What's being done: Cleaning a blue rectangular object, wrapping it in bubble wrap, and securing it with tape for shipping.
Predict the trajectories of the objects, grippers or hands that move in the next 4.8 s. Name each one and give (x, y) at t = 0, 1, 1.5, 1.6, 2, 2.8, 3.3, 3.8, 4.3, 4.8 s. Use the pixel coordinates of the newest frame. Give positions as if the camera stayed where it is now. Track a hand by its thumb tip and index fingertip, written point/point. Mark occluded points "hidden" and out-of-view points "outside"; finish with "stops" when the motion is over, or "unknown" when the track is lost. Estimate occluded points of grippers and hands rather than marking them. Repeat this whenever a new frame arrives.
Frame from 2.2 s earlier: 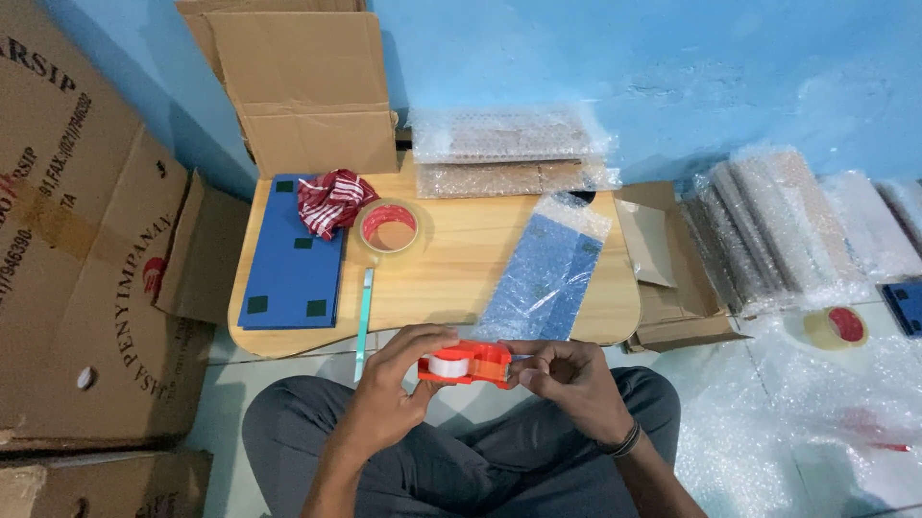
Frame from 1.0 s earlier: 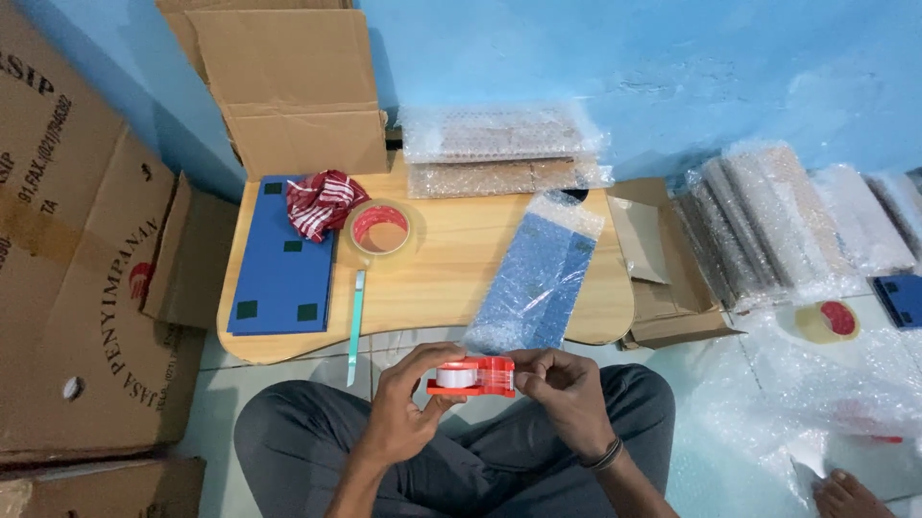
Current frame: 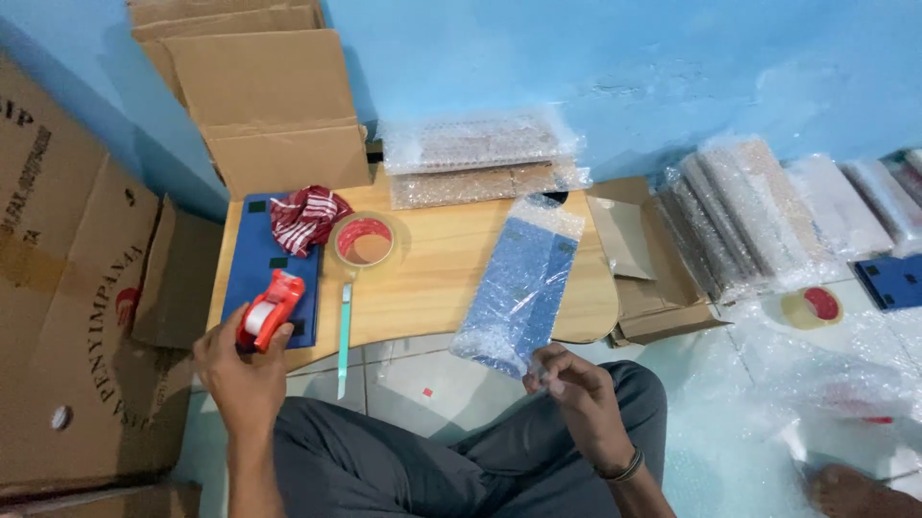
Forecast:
bubble-wrapped blue rectangular panel: (520, 288) (520, 288) (520, 288) (520, 288) (520, 288) (515, 293) (515, 301) (518, 306) (515, 310) (519, 317)
strip of clear tape: (545, 378) (504, 368) (516, 369) (516, 370) (504, 356) (475, 308) hidden hidden hidden hidden
left hand: (288, 337)/(250, 310) (488, 346)/(493, 349) (507, 353)/(519, 360) (521, 385)/(523, 360) (487, 350)/(487, 348) (490, 343)/(483, 331) (500, 312)/(492, 292) (558, 315)/(538, 292) (551, 290)/(533, 278) (521, 235)/(497, 188)
right hand: (549, 386)/(548, 386) (513, 398)/(510, 385) (522, 393)/(520, 378) (521, 392)/(519, 380) (542, 366)/(528, 359) (558, 232)/(570, 227) (556, 230)/(556, 239) (536, 223)/(574, 236) (535, 240)/(541, 222) (531, 243)/(536, 236)

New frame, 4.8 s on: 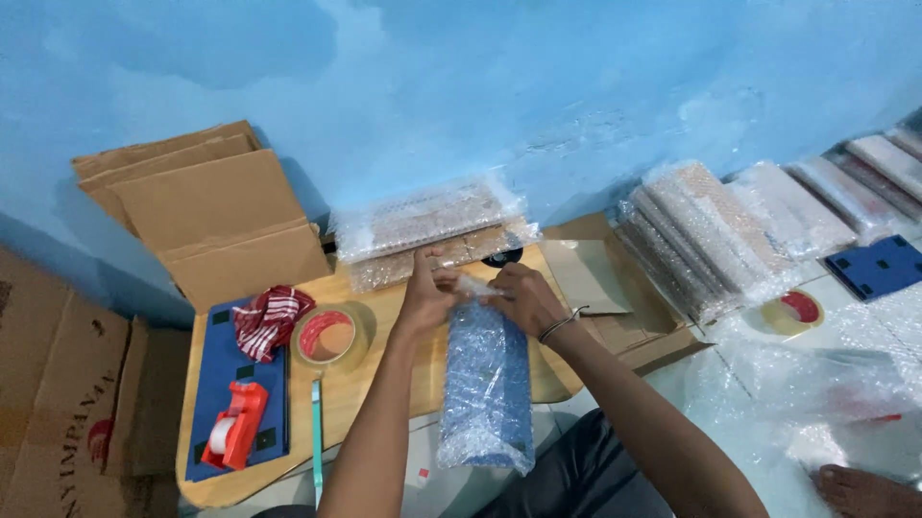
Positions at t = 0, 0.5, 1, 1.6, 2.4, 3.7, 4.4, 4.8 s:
bubble-wrapped blue rectangular panel: (487, 374) (488, 376) (494, 385) (495, 394) (494, 389) (485, 391) stops
left hand: (473, 293)/(444, 251) (467, 297)/(457, 275) (462, 323)/(460, 292) (461, 307)/(461, 295) (476, 312)/(482, 305) (472, 322)/(468, 330) (474, 317)/(471, 326) (478, 327)/(466, 330)
right hand: (483, 301)/(488, 292) (491, 310)/(499, 293) (494, 310)/(504, 312) (482, 310)/(499, 320) (499, 301)/(501, 326) (479, 305)/(504, 323) (477, 301)/(504, 327) (495, 337)/(490, 320)

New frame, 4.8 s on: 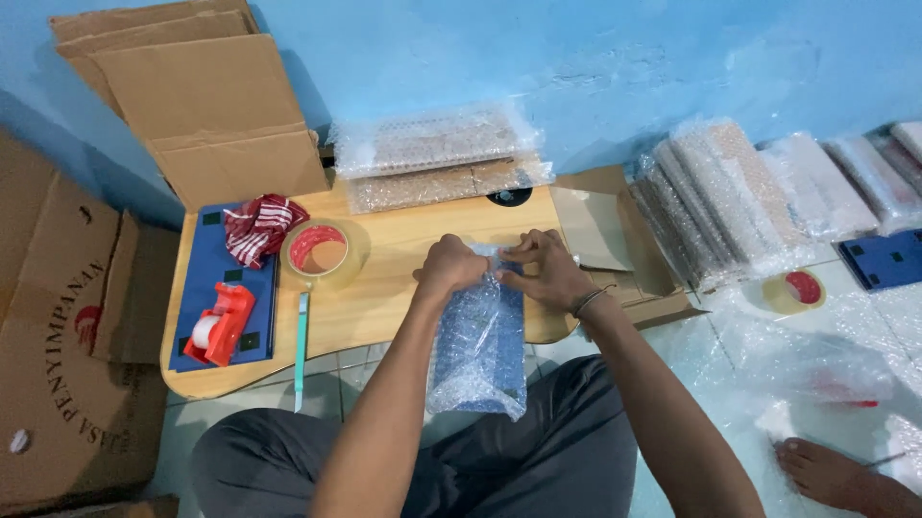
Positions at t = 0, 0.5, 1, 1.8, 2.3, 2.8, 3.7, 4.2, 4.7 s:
bubble-wrapped blue rectangular panel: (480, 332) (479, 337) (480, 335) (481, 331) (482, 332) (476, 331) (485, 330) (481, 325) (466, 316)
left hand: (484, 265)/(472, 268) (485, 275)/(462, 270) (475, 274)/(467, 271) (480, 286)/(479, 280) (479, 286)/(483, 269) (458, 282)/(465, 263) (451, 396)/(440, 365) (432, 382)/(428, 356) (420, 388)/(424, 384)
right hand: (501, 278)/(498, 260) (494, 285)/(499, 257) (495, 275)/(500, 256) (504, 286)/(509, 270) (505, 284)/(506, 256) (502, 384)/(517, 336) (527, 398)/(531, 388) (519, 400)/(516, 380) (502, 399)/(491, 393)

